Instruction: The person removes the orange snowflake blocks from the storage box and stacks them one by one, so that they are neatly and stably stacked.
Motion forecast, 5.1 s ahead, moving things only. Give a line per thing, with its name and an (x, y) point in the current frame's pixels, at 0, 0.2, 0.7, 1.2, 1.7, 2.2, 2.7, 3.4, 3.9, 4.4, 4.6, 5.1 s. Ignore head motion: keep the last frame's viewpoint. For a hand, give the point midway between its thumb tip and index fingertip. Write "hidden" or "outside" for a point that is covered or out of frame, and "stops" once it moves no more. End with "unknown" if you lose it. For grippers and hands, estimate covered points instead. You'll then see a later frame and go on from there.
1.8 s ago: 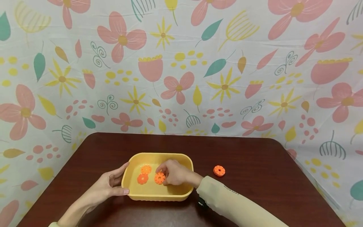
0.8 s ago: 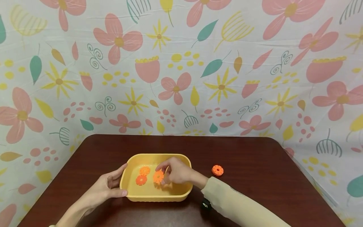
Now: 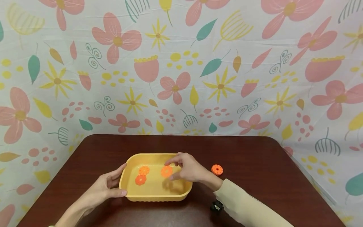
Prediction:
orange snowflake block: (166, 172) (170, 170) (176, 170) (187, 167) (197, 165) (208, 166) (216, 165) (219, 167) stops
right hand: (172, 173) (176, 171) (183, 171) (192, 168) (203, 166) (214, 167) (222, 165) (225, 167) stops

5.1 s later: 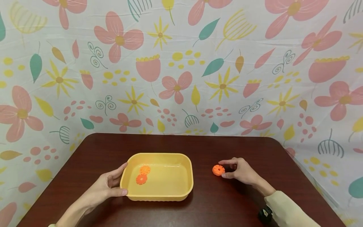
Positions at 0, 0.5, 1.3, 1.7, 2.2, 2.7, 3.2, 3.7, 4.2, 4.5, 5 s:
right hand: (226, 169) (225, 169) (223, 168) (217, 170) (206, 169) (187, 169) (166, 177) (156, 180) (150, 181) stops

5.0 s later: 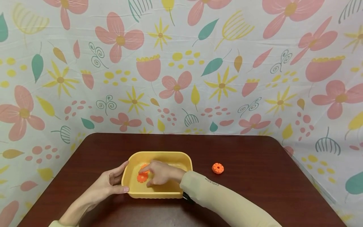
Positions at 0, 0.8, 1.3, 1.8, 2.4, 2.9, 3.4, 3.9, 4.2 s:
dark orange snowflake block: (142, 177) (154, 182) (156, 181) (157, 180) (158, 180) (159, 178) (163, 171) (173, 165) (184, 163)
right hand: (149, 180) (160, 182) (163, 182) (163, 182) (163, 182) (165, 179) (168, 173) (179, 167) (189, 164)

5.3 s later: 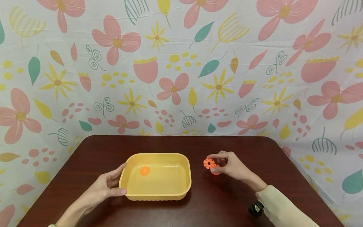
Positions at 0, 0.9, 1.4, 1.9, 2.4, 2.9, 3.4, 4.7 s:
dark orange snowflake block: (209, 163) (217, 166) stops
right hand: (215, 164) (223, 167) (223, 167) (222, 168) (223, 169) (223, 168) (213, 164) (159, 173)

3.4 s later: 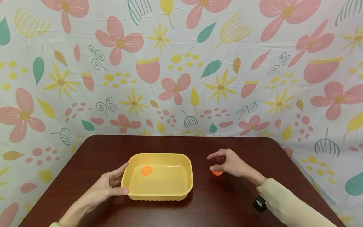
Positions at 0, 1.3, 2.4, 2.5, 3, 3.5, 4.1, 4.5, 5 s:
orange snowflake block: (146, 170) (146, 170) (146, 170) (146, 170) (147, 176) (151, 179) (154, 181) stops
right hand: (215, 164) (161, 173) (156, 174) (156, 174) (159, 179) (158, 180) (161, 182) stops

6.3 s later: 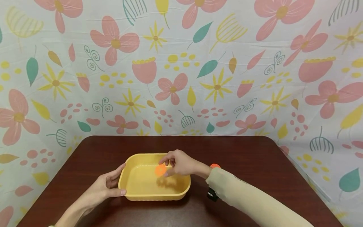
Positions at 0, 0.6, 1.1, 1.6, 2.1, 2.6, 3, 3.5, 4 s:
orange snowflake block: (161, 170) (170, 171) (181, 167) (194, 165) (210, 165) (217, 167) stops
right hand: (167, 171) (175, 171) (187, 167) (201, 165) (216, 165) (224, 167) stops

